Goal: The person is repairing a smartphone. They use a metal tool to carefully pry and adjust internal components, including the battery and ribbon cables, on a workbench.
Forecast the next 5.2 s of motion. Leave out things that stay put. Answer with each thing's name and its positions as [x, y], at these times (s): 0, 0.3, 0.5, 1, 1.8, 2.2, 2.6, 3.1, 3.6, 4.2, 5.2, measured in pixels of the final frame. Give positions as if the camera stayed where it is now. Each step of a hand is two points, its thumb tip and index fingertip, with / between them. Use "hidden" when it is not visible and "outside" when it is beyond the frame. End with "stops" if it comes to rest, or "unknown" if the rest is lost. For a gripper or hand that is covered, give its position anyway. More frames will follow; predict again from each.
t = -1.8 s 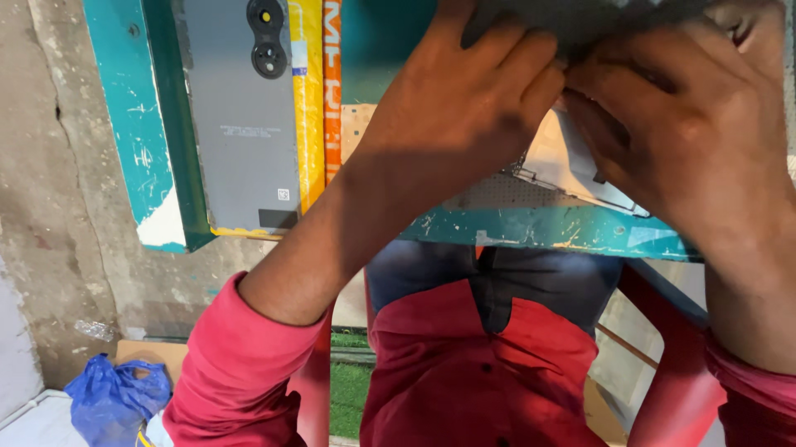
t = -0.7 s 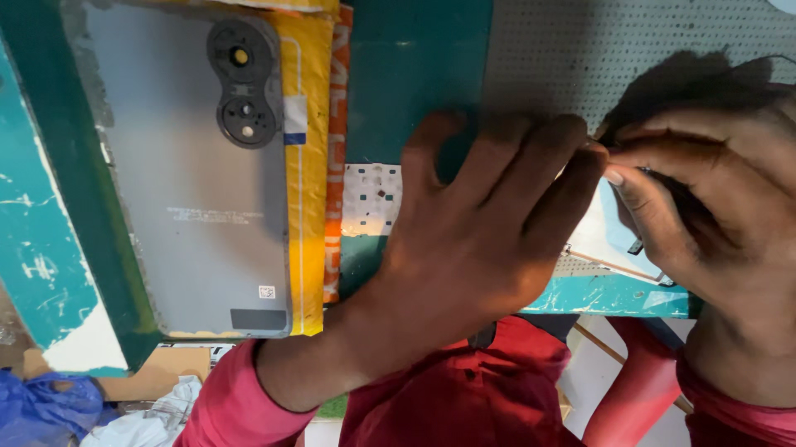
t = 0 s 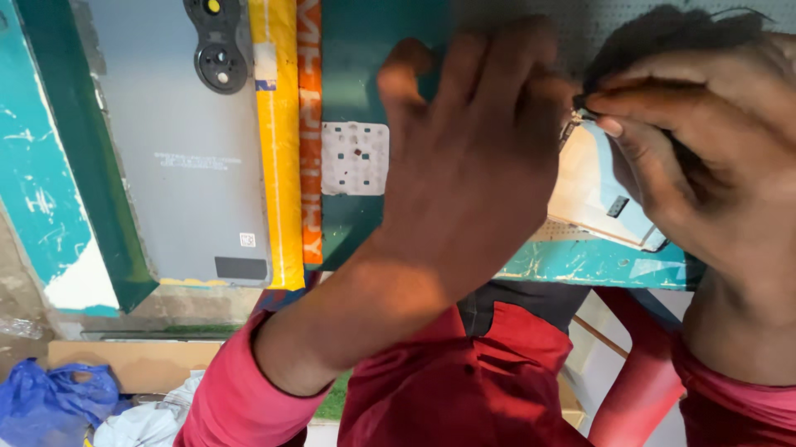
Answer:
opened smartphone chassis: [587, 184] [586, 188] [590, 188] [608, 185] [610, 187] [588, 182] [584, 182] [575, 186] [577, 189] [581, 193] [587, 183]
left hand: [552, 119]/[545, 103] [549, 124]/[547, 113] [549, 130]/[553, 115] [555, 147]/[565, 125] [557, 146]/[575, 121] [540, 139]/[559, 102] [533, 137]/[538, 94] [517, 129]/[523, 95] [523, 128]/[528, 97] [522, 124]/[516, 97] [501, 137]/[509, 88]
right hand: [623, 119]/[622, 105] [606, 134]/[621, 119] [613, 138]/[622, 119] [631, 120]/[643, 106] [614, 134]/[634, 111] [609, 130]/[609, 116] [612, 135]/[598, 117] [612, 117]/[604, 112] [616, 117]/[603, 119] [654, 120]/[616, 120] [659, 118]/[635, 119]

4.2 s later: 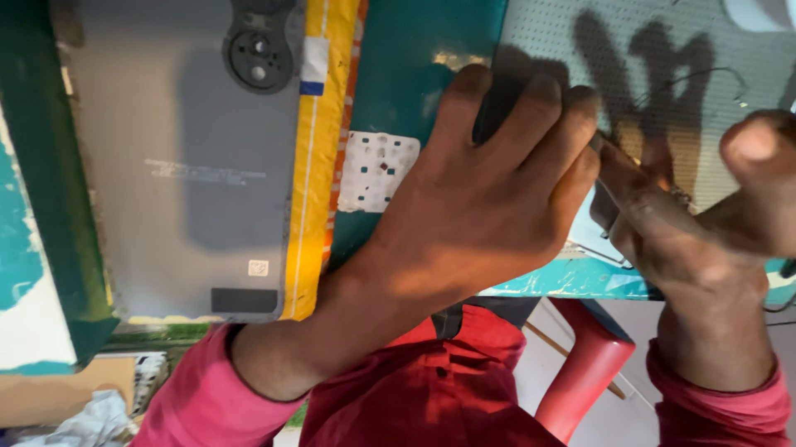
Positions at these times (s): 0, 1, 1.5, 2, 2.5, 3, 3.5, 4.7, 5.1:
opened smartphone chassis: [591, 230] [598, 220] [594, 216] [597, 179] [617, 196] [618, 181] [616, 215] [585, 222] [592, 222]
left hand: [559, 166]/[555, 137] [530, 173]/[540, 123] [532, 172]/[537, 121] [534, 170]/[542, 113] [537, 169]/[550, 126] [547, 158]/[554, 125] [585, 180]/[611, 135] [585, 169]/[615, 144] [577, 170]/[614, 140]
right hand: [647, 161]/[618, 159] [648, 158]/[630, 157] [643, 164]/[639, 161] [645, 151]/[657, 141] [622, 141]/[625, 120] [640, 150]/[643, 131] [625, 185]/[651, 144] [619, 166]/[643, 160] [632, 173]/[646, 161]

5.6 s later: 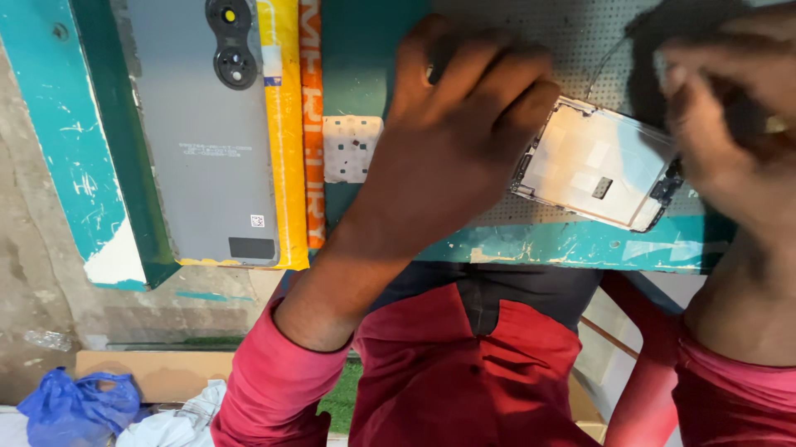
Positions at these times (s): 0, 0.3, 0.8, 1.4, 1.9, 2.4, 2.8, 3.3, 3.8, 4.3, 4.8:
opened smartphone chassis: [582, 159] [598, 158] [590, 157] [596, 153] [626, 132] [619, 135] [622, 137] [623, 151] [624, 164] [632, 161] [608, 158]
thin black antenna cable: [616, 47] [616, 47] [616, 47] [616, 47] [616, 47] [616, 47] [616, 47] [616, 47] [655, 31] [647, 32] [629, 117]
left hand: [522, 121]/[547, 88] [529, 116]/[554, 83] [505, 116]/[541, 75] [502, 112]/[528, 65] [521, 107]/[555, 49] [513, 116]/[546, 60] [528, 113]/[557, 61] [525, 120]/[555, 70] [532, 129]/[563, 80] [541, 117]/[567, 78] [525, 116]/[563, 74]
right hand: [665, 101]/[669, 71] [688, 105]/[695, 77] [672, 125]/[676, 94] [753, 76]/[748, 45] [780, 65]/[764, 61] [778, 70]/[778, 47] [793, 63]/[774, 85] [785, 85]/[790, 39] [786, 38]/outside [783, 55]/[764, 56] [721, 161]/[711, 178]

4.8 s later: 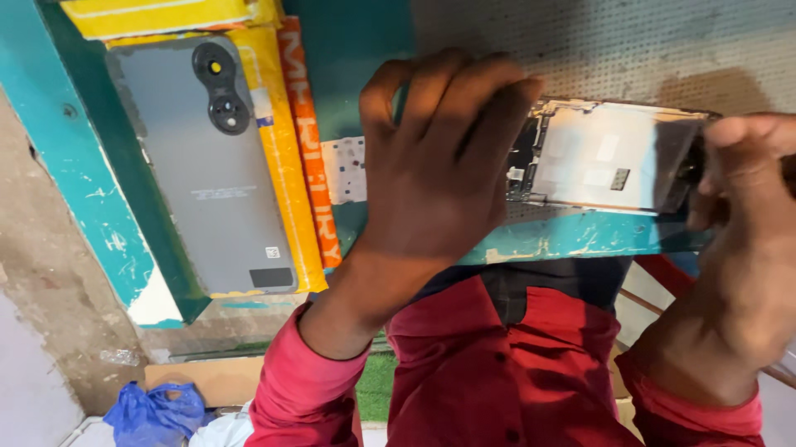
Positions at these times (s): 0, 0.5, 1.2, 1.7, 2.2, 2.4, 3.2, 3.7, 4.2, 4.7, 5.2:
thin black antenna cable: [628, 99] [631, 92] [630, 88] [629, 86] [622, 87] [616, 88] [622, 108] [621, 105] [620, 109] [619, 109] [626, 105]
left hand: [501, 124]/[531, 81] [492, 130]/[521, 84] [501, 132]/[524, 95] [507, 132]/[527, 95] [498, 134]/[526, 93] [500, 132]/[525, 95] [528, 136]/[533, 101] [533, 137]/[535, 109] [523, 126]/[523, 110] [517, 125]/[525, 111] [508, 126]/[525, 118]
right hand: [728, 140]/[720, 159] [730, 132]/[715, 155] [725, 118]/[699, 149] [726, 128]/[705, 153] [721, 126]/[702, 155] [715, 136]/[700, 171] [729, 134]/[718, 167] [734, 133]/[720, 165] [700, 139]/[704, 162] [692, 137]/[699, 150] [692, 143]/[705, 129]

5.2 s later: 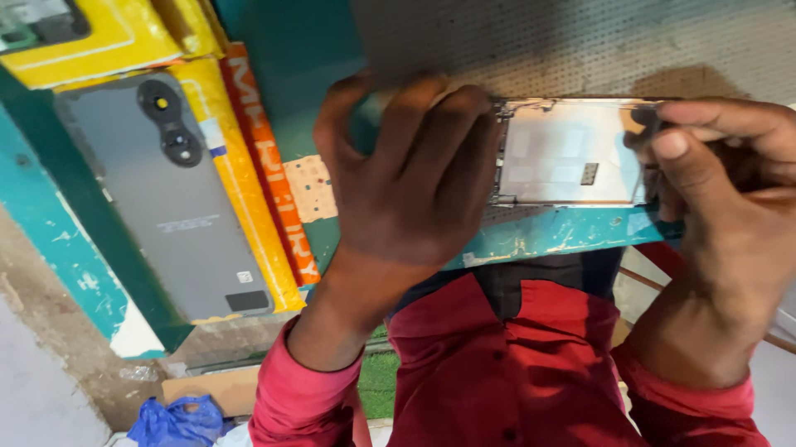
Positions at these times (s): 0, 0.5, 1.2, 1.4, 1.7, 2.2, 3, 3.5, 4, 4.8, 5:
opened smartphone chassis: [570, 151] [570, 152] [565, 150] [555, 148] [553, 149] [570, 146] [568, 149] stops
thin black antenna cable: [585, 101] [585, 102] [572, 115] [574, 111] [576, 107] [580, 100] [586, 104] [588, 104] [588, 103] stops
left hand: [465, 133]/[479, 126] [469, 139]/[474, 136] [464, 142]/[475, 131] [461, 140]/[474, 119] [460, 140]/[472, 111] [458, 141]/[473, 114] [464, 140]/[478, 122] [468, 133]/[479, 119] [470, 133]/[480, 113] [479, 137]/[491, 113] [479, 126]/[490, 110]
right hand: [665, 129]/[678, 113] [687, 155]/[761, 113] [678, 161]/[681, 137] unknown

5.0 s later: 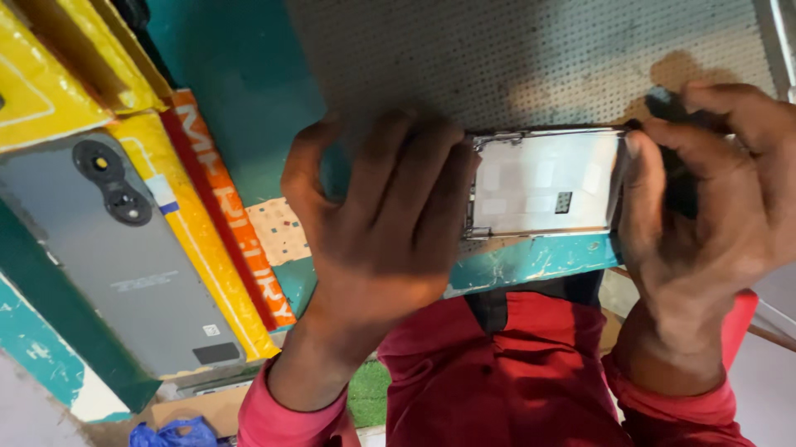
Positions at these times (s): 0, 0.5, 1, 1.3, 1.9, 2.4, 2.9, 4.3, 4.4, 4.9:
thin black antenna cable: [556, 134] [553, 137] [548, 135] [549, 136] [551, 136] [551, 138] [564, 128] [574, 117] stops
left hand: [446, 163]/[454, 149] [443, 165]/[452, 146] [436, 163]/[452, 141] [437, 158]/[454, 140] [442, 163]/[456, 145] [448, 164]/[459, 149] [445, 165]/[446, 153] [435, 182]/[438, 155] stops
right hand: [652, 152]/[663, 140] [635, 153]/[645, 141] [653, 160]/[640, 133] [654, 153]/[647, 131] [636, 162]/[649, 136] [641, 156]/[652, 137] [658, 165]/[662, 142] [678, 169]/[665, 159] [679, 172]/[665, 158] [672, 171]/[663, 154]

